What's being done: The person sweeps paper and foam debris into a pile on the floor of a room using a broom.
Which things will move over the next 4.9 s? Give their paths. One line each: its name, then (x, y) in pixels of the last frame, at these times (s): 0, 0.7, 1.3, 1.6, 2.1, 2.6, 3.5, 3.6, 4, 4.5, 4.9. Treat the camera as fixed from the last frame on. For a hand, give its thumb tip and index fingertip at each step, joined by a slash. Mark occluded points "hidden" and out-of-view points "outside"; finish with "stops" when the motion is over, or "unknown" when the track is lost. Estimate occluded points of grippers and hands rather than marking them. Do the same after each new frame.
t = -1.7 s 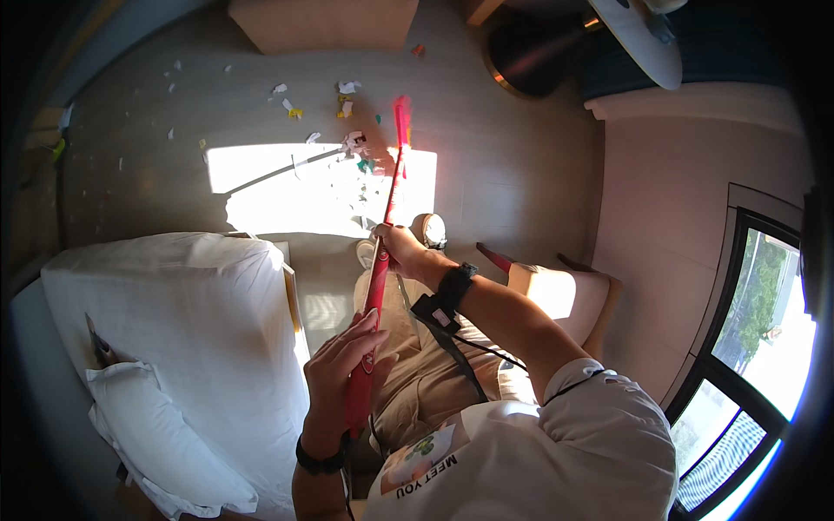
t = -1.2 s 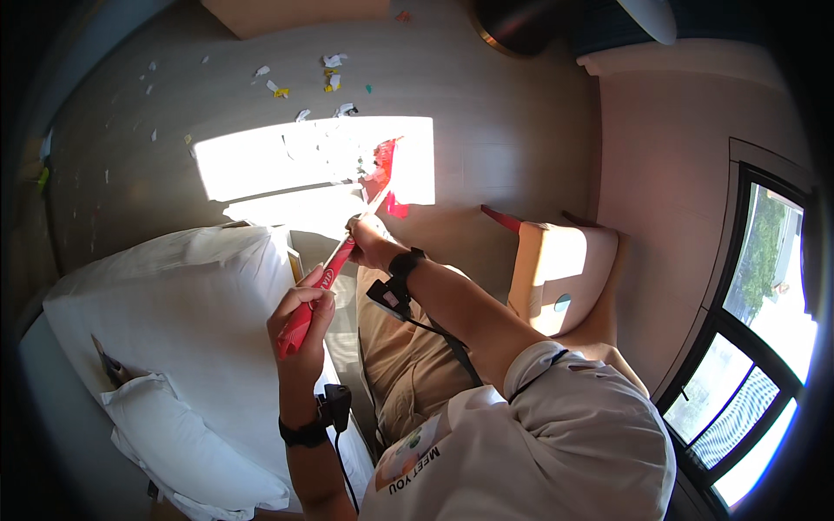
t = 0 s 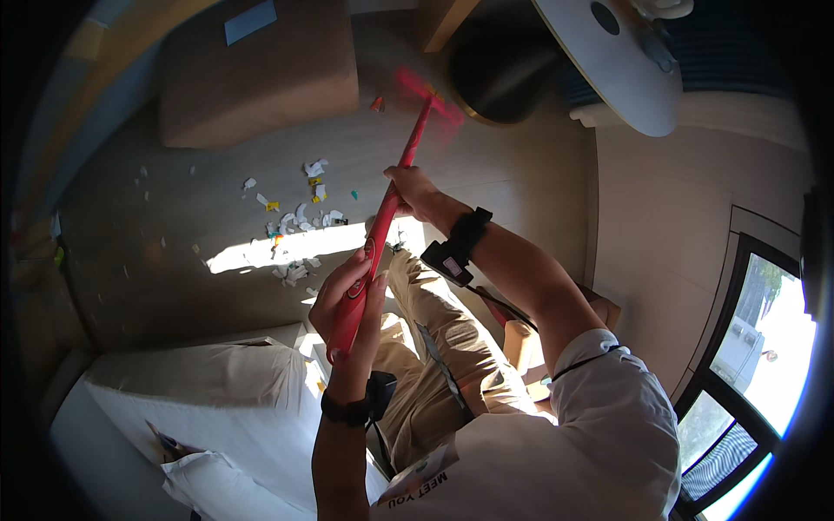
red broom with pink bristles: (407, 159) (322, 232) (304, 212) (233, 249) (237, 313) (217, 327) (139, 286) (124, 285) (81, 266) (51, 214) (62, 188)
pile of paper and foam scraps: (297, 228) (285, 227) (278, 242) (278, 242) (278, 242) (262, 248) (183, 255) (232, 244) stops
left hand: (379, 281)/(365, 264) (303, 371)/(295, 359) (278, 298)/(264, 287) (222, 338)/(219, 334) (249, 439)/(237, 427) (198, 397)/(191, 390) (132, 357)/(125, 351) (121, 357)/(113, 352) (76, 342)/(71, 342) (43, 287)/(35, 280) (44, 265)/(38, 260)
right hand: (385, 170)/(386, 184) (310, 282)/(323, 285) (321, 210)/(321, 223) (246, 254)/(253, 261) (266, 320)/(272, 324) (235, 316)/(240, 321) (167, 297)/(174, 300) (153, 296)/(160, 300) (109, 277)/(113, 279) (74, 223)/(78, 227) (80, 198)/(83, 203)

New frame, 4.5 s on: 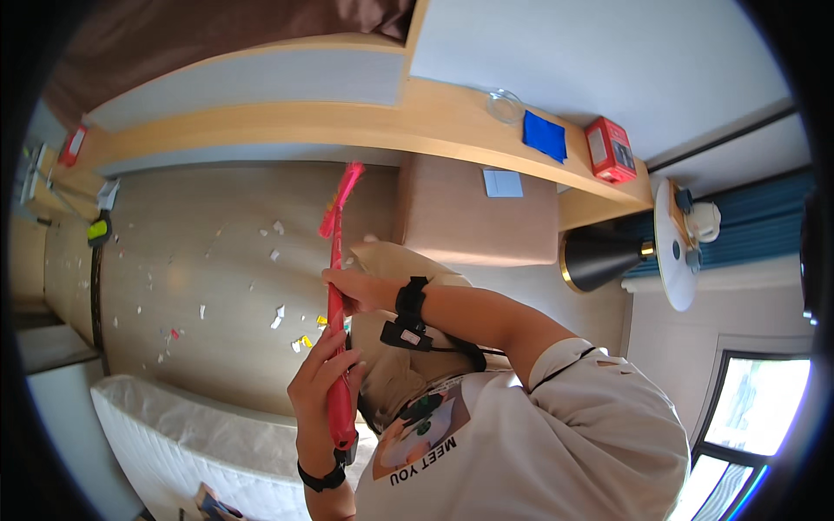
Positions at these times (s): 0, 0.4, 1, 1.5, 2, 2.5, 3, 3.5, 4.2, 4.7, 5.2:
red broom with pink bristles: (336, 260) (358, 240) (305, 269) (363, 285) (476, 404) (486, 429) (420, 393) (491, 390) (344, 346) (385, 321) (320, 305)
pile of paper and foam scraps: (313, 336) (313, 336) (313, 336) (313, 336) (313, 336) (313, 336) (379, 420) (362, 411) (304, 407) (257, 264) (257, 264)
left hand: (361, 368)/(356, 355) (332, 329)/(330, 319) (337, 344)/(327, 337) (420, 297)/(377, 305) (458, 380)/(462, 370) (474, 413)/(477, 404) (414, 362)/(417, 361) (479, 365)/(483, 357) (342, 307)/(350, 306) (388, 280)/(396, 277) (335, 263)/(342, 265)
right hand: (324, 282)/(331, 290) (336, 256)/(341, 266) (314, 286)/(320, 293) (369, 277)/(383, 275) (491, 389)/(494, 379) (498, 420)/(501, 415) (451, 373)/(442, 368) (488, 377)/(491, 377) (371, 310)/(366, 306) (388, 280)/(393, 285) (360, 259)/(349, 256)

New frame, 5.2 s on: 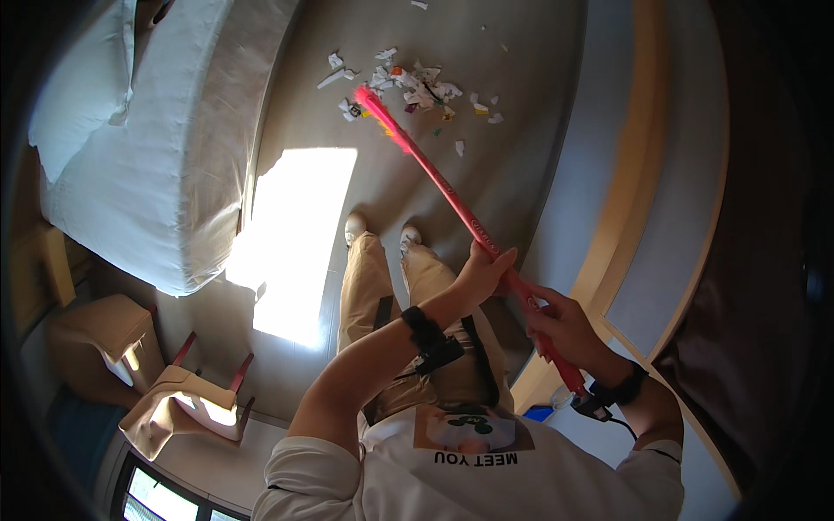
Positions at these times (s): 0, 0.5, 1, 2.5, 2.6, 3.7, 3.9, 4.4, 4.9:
red broom with pink bristles: (465, 216) (339, 182) (418, 82) outside outside (486, 160) (476, 141) (518, 19) (444, 47)
left hand: (511, 248)/(501, 248) (380, 192)/(383, 201) (469, 116)/(458, 123) (426, 30)/(421, 33) (456, 12)/(448, 14) (481, 119)/(464, 116) (473, 73)/(459, 72) outside outside
right hand: (531, 313)/(525, 282) (390, 193)/(381, 199) (481, 139)/(478, 146) outside outside (459, 146)/(447, 147) (439, 130)/(433, 130) (481, 8)/(468, 8) (417, 56)/(411, 54)

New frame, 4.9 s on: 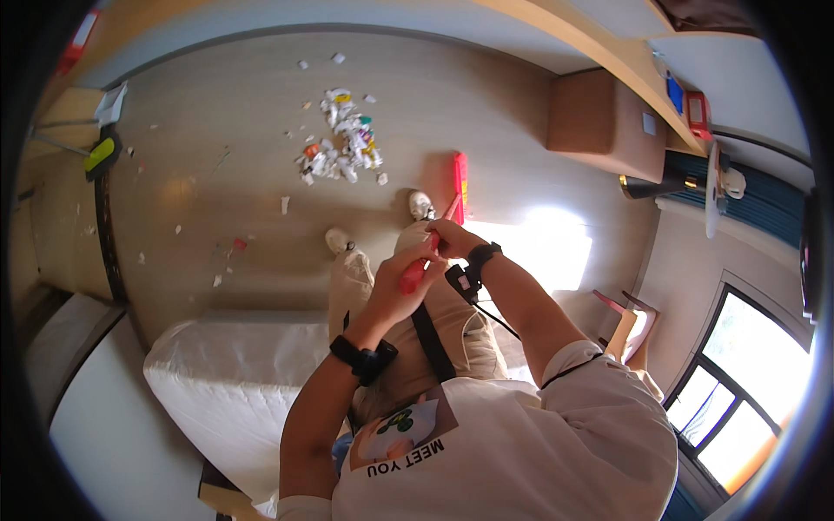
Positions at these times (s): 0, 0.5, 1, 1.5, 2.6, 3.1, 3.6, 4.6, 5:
red broom with pink bristles: (447, 216) (298, 236) (401, 260) (395, 202) (490, 66) (396, 84) (432, 49) (219, 103) (219, 147)
left hand: (435, 270)/(431, 258) (267, 346)/(263, 331) (362, 312)/(361, 300) (372, 342)/(371, 322) (536, 131)/(521, 95) (403, 135)/(401, 116) (458, 87)/(439, 59) (214, 163)/(203, 156) (222, 197)/(213, 194)
right hand: (421, 222)/(421, 228) (286, 237)/(288, 244) (373, 265)/(374, 267) (353, 204)/(350, 217) (450, 93)/(450, 109) (375, 142)/(378, 137) (421, 81)/(426, 90) (235, 118)/(248, 124) (236, 174)/(247, 174)

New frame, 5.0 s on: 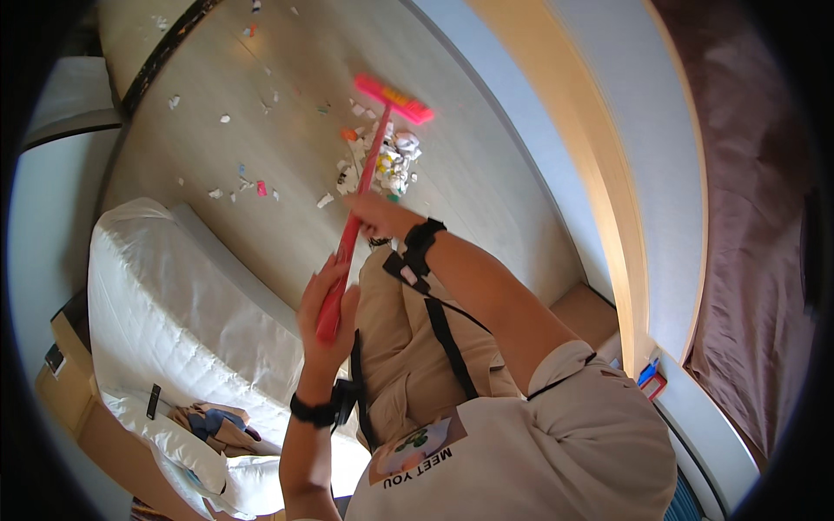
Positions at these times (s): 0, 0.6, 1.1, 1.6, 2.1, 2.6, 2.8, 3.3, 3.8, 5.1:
red broom with pink bristles: (364, 186) (414, 244) (377, 275) (253, 254) (278, 306) (182, 273) (258, 270) (234, 162) (151, 118) (36, 211)
pile of paper and foam scraps: (383, 159) (383, 159) (383, 159) (315, 139) (269, 111) (269, 111) (269, 111) (269, 111) (269, 111) hidden
left hand: (354, 289)/(344, 270) (393, 314)/(389, 306) (385, 412)/(373, 390) (235, 354)/(228, 339) (230, 349)/(227, 339) (147, 372)/(140, 360) (200, 349)/(194, 331) (166, 293)/(157, 264) (99, 223)/(87, 194) unknown
right hand: (344, 199)/(352, 210) (395, 234)/(399, 246) (376, 266)/(382, 280) (272, 250)/(280, 259) (292, 290)/(297, 302) (213, 241)/(216, 255) (280, 249)/(284, 261) (258, 171)/(260, 186) (199, 119)/(201, 131) (44, 198)/(44, 193)

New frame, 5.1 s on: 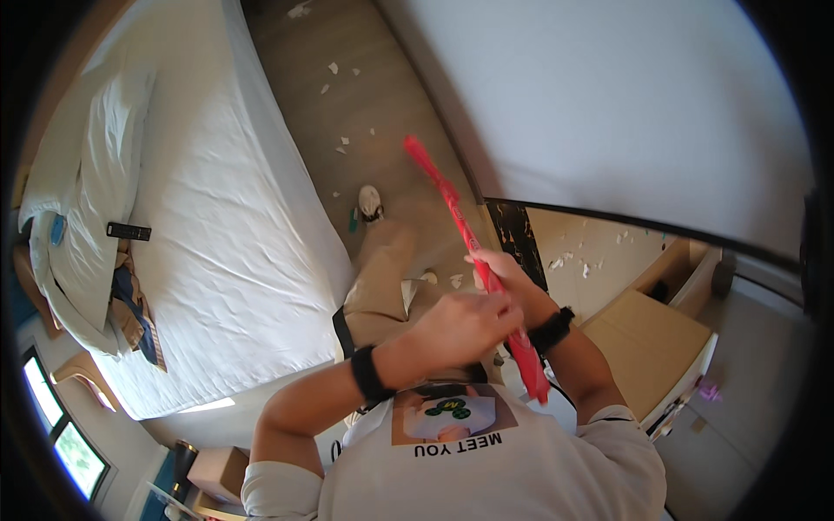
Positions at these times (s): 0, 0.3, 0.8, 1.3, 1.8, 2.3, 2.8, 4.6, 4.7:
red broom with pink bristles: (470, 241) (425, 157) (456, 136) (459, 116) (452, 90) (393, 20) outside outside outside
left hand: (500, 326)/(510, 310) (469, 179)/(470, 162) (493, 157)/(505, 141) (490, 129)/(492, 112) (496, 116)/(495, 102) (418, 45)/(438, 26) outside outside outside
right hand: (473, 246)/(477, 259) (444, 156)/(443, 166) (471, 133)/(475, 150) (472, 114)/(474, 133) (471, 109)/(477, 127) (409, 43)/(410, 52) outside outside outside

